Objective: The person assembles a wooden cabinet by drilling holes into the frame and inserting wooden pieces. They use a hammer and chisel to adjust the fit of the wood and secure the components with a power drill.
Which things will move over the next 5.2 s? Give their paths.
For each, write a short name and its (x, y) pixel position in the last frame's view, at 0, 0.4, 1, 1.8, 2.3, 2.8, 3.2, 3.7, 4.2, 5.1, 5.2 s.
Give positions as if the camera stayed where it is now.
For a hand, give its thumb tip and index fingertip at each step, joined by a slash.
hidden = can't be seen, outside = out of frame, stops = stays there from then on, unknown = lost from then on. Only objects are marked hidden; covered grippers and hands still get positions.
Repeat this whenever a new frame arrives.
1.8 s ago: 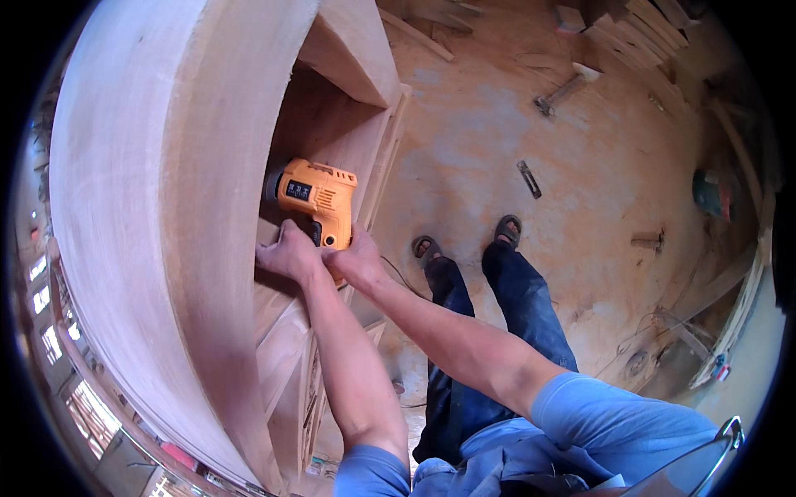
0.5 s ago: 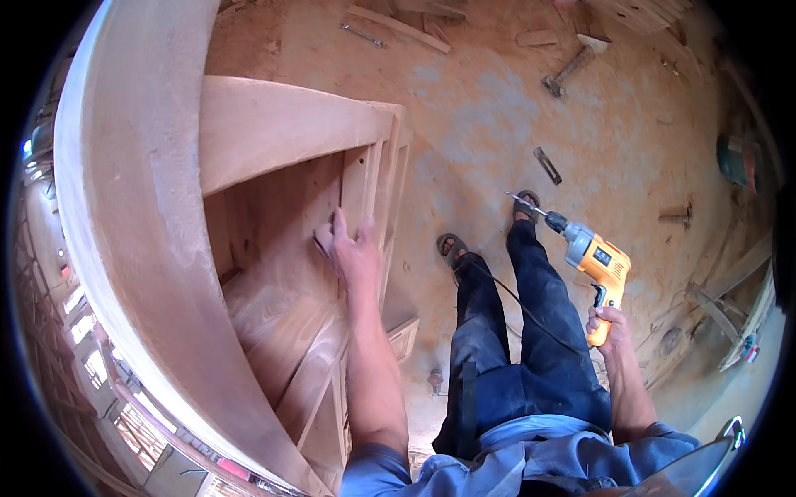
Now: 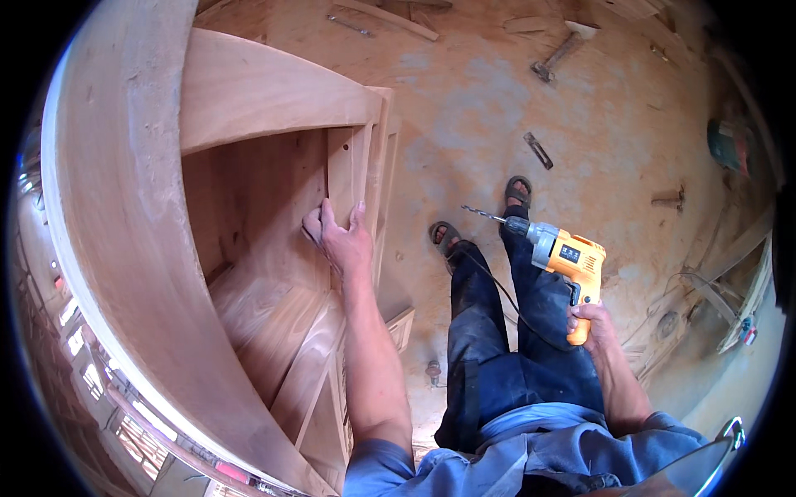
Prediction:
orange corded power drill: (567, 255) (568, 254) (567, 256) (564, 256) (562, 258) (562, 254) (561, 254) (564, 251) (507, 197) (494, 197) (495, 209)
thin wooden strip with a hole: (341, 199) (352, 189) (358, 178) (359, 182) (357, 183) (353, 185) (355, 185) (356, 186) hidden hidden hidden
left hand: (359, 210)/(329, 201) (366, 200)/(338, 191) (370, 192)/(343, 183) (371, 195)/(346, 186) (368, 197)/(345, 188) (363, 199)/(337, 190) (367, 194)/(340, 185) (371, 182)/(344, 179) stops
right hand: (577, 311)/(576, 293) (574, 310)/(575, 291) (573, 311)/(574, 292) (573, 312)/(574, 293) (569, 312)/(570, 292) (568, 310)/(569, 293) (568, 313)/(569, 293) (565, 328)/(573, 299) (576, 312)/(583, 266) (596, 296)/(560, 244) (596, 302)/(562, 255)

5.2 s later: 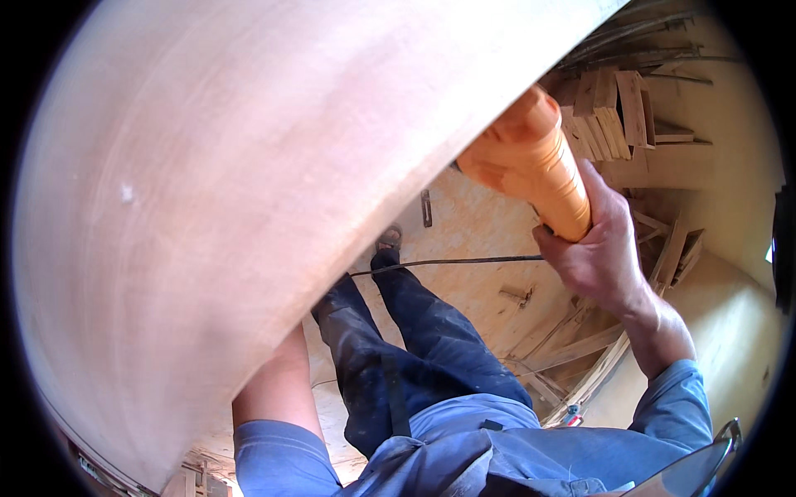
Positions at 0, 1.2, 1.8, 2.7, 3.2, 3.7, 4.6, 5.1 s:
orange corded power drill: (515, 147) (456, 82) (439, 75) (398, 104) (403, 102) (441, 92) (545, 215) (529, 199)
left hand: (328, 129)/(304, 111) (329, 119)/(308, 103) (328, 117)/(308, 103) (324, 126)/(305, 109) (327, 125)/(309, 108) (331, 122)/(313, 105) (372, 122)/(377, 100) (462, 207)/(476, 205)
right hand: (549, 226)/(546, 181) (459, 163)/(484, 117) (445, 129)/(444, 96) (415, 166)/(418, 140) (403, 142)/(419, 132) (428, 154)/(437, 115) (555, 274)/(555, 240) (541, 266)/(545, 220)

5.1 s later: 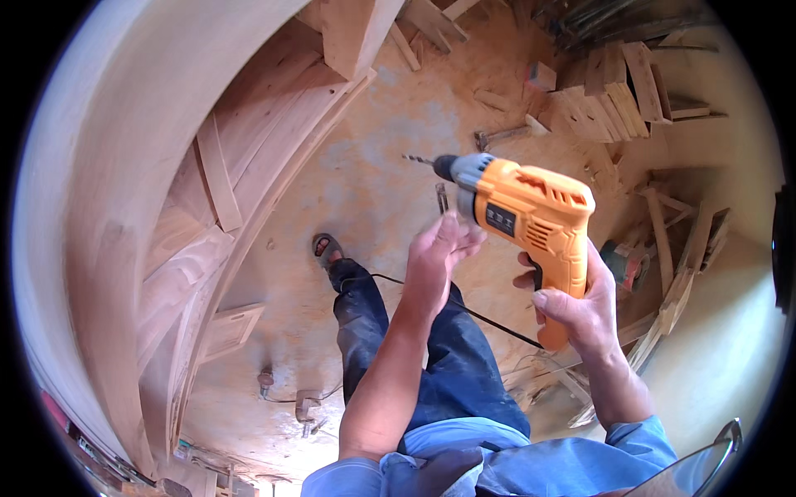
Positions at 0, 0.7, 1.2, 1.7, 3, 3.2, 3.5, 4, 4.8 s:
orange corded power drill: (522, 205) (450, 101) (439, 93) (433, 84) (436, 80) (448, 89) (528, 233) (474, 245) (438, 124)
thin wooden strip with a hole: (215, 168) hidden hidden hidden hidden hidden hidden (183, 236) (195, 240)
left hand: (447, 217)/(467, 211) (340, 110)/(374, 73) (329, 110)/(360, 70) (293, 99)/(322, 64) (290, 99)/(320, 65) (319, 103)/(346, 66) (465, 225)/(475, 204) (213, 240)/(175, 245) (219, 283)/(171, 286)
right hand: (539, 296)/(547, 228) (463, 233)/(472, 125) (444, 219)/(448, 130) (381, 176)/(405, 89) (360, 171)/(386, 87) (428, 204)/(443, 119) (510, 321)/(514, 276) (481, 294)/(472, 279) (411, 153)/(409, 126)

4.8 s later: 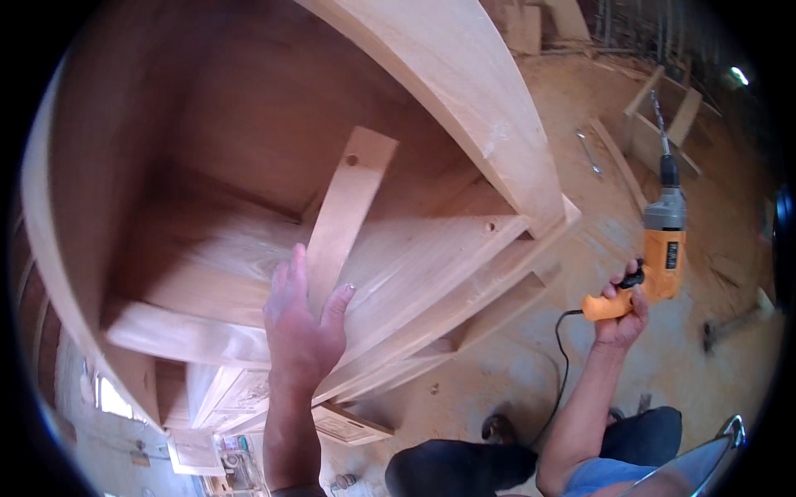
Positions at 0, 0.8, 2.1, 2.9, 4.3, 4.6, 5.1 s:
orange corded power drill: (664, 248) (632, 311) (626, 295) stops
thin wooden strip with a hole: (340, 224) (341, 205) (264, 170) (155, 114) (192, 109) (192, 95) (188, 99)
left hand: (343, 294)/(302, 255) (342, 213)/(321, 185) (237, 280)/(215, 230) (131, 211)/(73, 170) (140, 179)/(149, 153) (144, 174)/(152, 150) (144, 174)/(154, 150)
right hand: (634, 294)/(638, 263) (617, 337)/(619, 321) (245, 189)/(265, 167) (139, 101)/(159, 96) outside outside outside

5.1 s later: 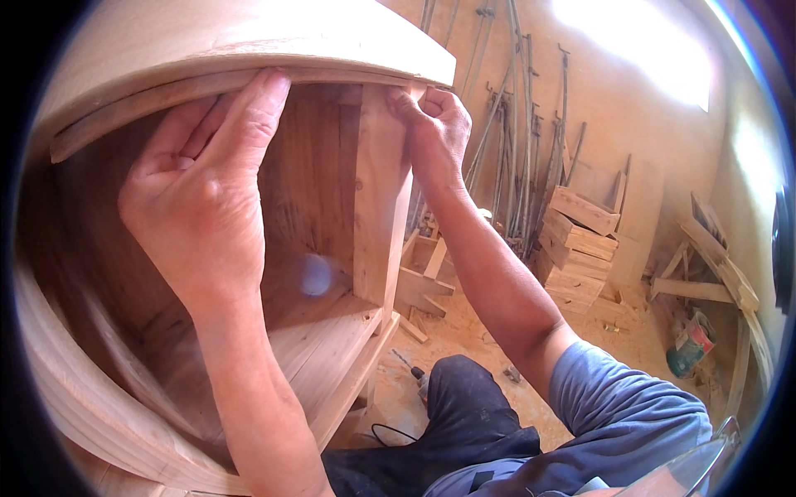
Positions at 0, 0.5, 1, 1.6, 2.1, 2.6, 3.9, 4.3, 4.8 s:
thin wooden strip with a hole: (236, 81) (235, 81) (261, 97) (311, 87) (261, 39) outside (310, 34) (301, 40) (322, 51)
left hand: (263, 88)/(240, 80) (263, 87)/(247, 77) (234, 91)/(217, 79) (293, 88)/outside (268, 43)/outside (256, 8)/outside (284, 36)/outside (280, 41)/outside (288, 27)/outside
right hand: (394, 95)/(416, 100) (396, 96)/(416, 99) (361, 108)/(328, 101) (333, 82)/(305, 79) (271, 227)/(246, 213) (253, 311)/(242, 309) (359, 37)/(321, 32) (348, 38)/(309, 37) (368, 47)/(318, 46)

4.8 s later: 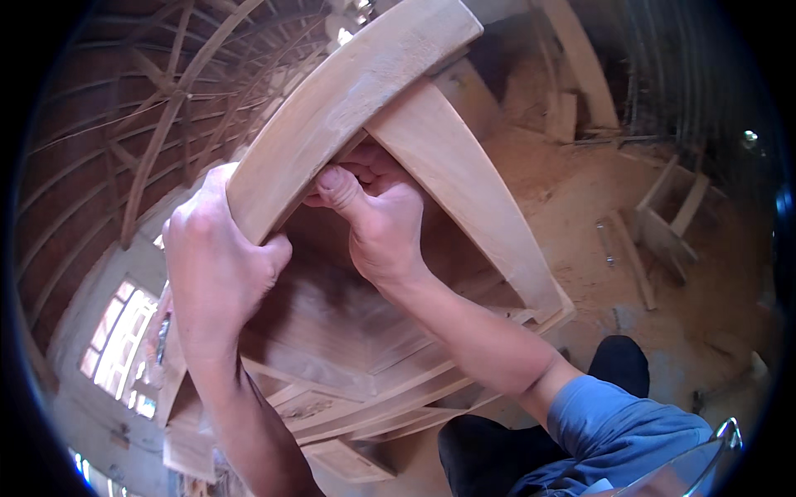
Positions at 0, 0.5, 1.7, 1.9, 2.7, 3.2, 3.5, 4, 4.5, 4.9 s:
orange corded power drill: hidden (612, 337) (612, 337) (612, 337) (610, 382) (630, 367) (685, 314) (720, 272) (689, 315) (525, 371)
thin wooden strip with a hole: (305, 196) (311, 188) (305, 189) (295, 190) hidden hidden (337, 197) (338, 195) (346, 186) (338, 191)
left hand: (264, 229)/(242, 174) (261, 228)/(241, 180) (264, 224)/(228, 158) (268, 219)/(229, 157) unknown
right hand: (322, 171)/(322, 151) (331, 158)/(329, 145) (324, 181)/(328, 154) (356, 257)/(355, 216) (611, 396)/(607, 397) (626, 380)/(622, 375) (669, 355)/(669, 341) (687, 320)/(706, 278) (632, 370)/(647, 316) (509, 422)/(496, 384)

